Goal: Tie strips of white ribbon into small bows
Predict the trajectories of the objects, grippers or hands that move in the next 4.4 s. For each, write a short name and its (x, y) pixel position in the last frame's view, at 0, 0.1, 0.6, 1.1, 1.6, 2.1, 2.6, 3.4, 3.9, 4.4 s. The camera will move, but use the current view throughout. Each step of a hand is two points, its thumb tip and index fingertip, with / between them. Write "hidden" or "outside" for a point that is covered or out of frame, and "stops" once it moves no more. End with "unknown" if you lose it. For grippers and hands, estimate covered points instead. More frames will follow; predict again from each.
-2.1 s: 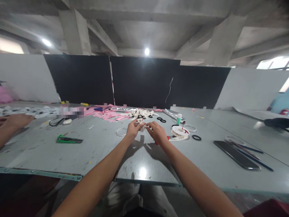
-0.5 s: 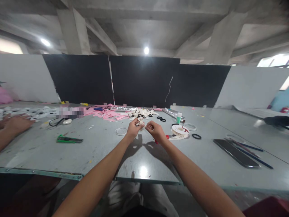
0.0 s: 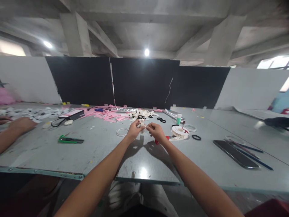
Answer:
left hand: (146, 127)/(144, 121) (146, 127)/(145, 122) (145, 124)/(143, 122) (144, 123)/(143, 122) (146, 125)/(144, 121) (145, 122)/(144, 121) (144, 122)/(141, 121) stops

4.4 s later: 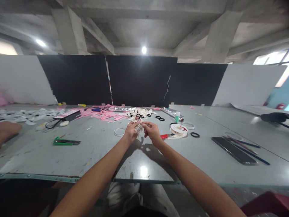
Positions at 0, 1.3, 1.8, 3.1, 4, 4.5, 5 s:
left hand: (140, 120)/(138, 118) (143, 121)/(144, 124) (143, 122)/(145, 125) (144, 124)/(144, 123) (141, 123)/(141, 125) (141, 122)/(140, 125) (143, 123)/(141, 127)

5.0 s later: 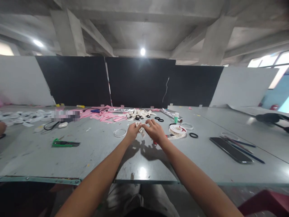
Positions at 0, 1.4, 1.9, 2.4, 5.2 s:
left hand: (143, 124)/(141, 128) (143, 125)/(142, 128) (142, 121)/(144, 120) (141, 121)/(142, 117) (140, 119)/(144, 118)
right hand: (145, 127)/(141, 125) (145, 130)/(143, 129) (149, 121)/(144, 119) (150, 119)/(145, 118) (150, 118)/(146, 116)

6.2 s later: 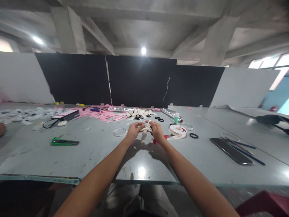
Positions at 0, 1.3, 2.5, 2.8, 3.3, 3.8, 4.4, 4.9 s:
right hand: (151, 120)/(145, 122) (148, 123)/(147, 126) (146, 125)/(146, 128) (145, 125)/(146, 128) (148, 123)/(148, 126) (151, 121)/(150, 124) (146, 125)/(148, 129) (146, 124)/(147, 126)

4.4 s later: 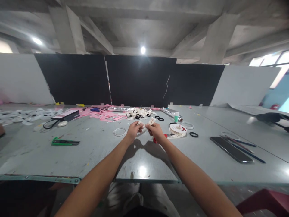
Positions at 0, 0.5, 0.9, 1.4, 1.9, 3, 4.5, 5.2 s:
right hand: (145, 125)/(148, 128) (146, 123)/(146, 126) (148, 122)/(150, 126) (144, 125)/(144, 129) (144, 126)/(146, 129) (141, 132)/(142, 132) (146, 124)/(145, 122) (147, 126)/(147, 128)

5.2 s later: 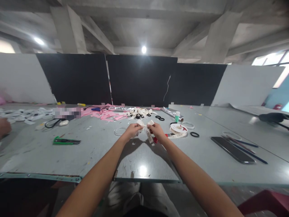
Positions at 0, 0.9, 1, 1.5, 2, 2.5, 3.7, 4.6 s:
white ribbon bow: (146, 127) (141, 136) (140, 135) (139, 142) (139, 142) (139, 142) (139, 142) (138, 136)
thin white loop: (120, 131) (124, 131) (124, 132) (133, 125) (139, 125) (134, 125) (120, 131) (120, 131)
left hand: (144, 127)/(141, 130) (126, 133)/(124, 130) (122, 137)/(122, 133) (135, 127)/(134, 128) (141, 131)/(142, 127) (140, 129)/(140, 130) (136, 144)/(136, 140) (139, 134)/(140, 135)
right hand: (147, 125)/(147, 127) (145, 130)/(143, 132) (143, 131)/(140, 129) (143, 128)/(141, 123) (142, 127)/(142, 126) (142, 128)/(141, 126) (140, 135)/(138, 135) (142, 134)/(141, 129)

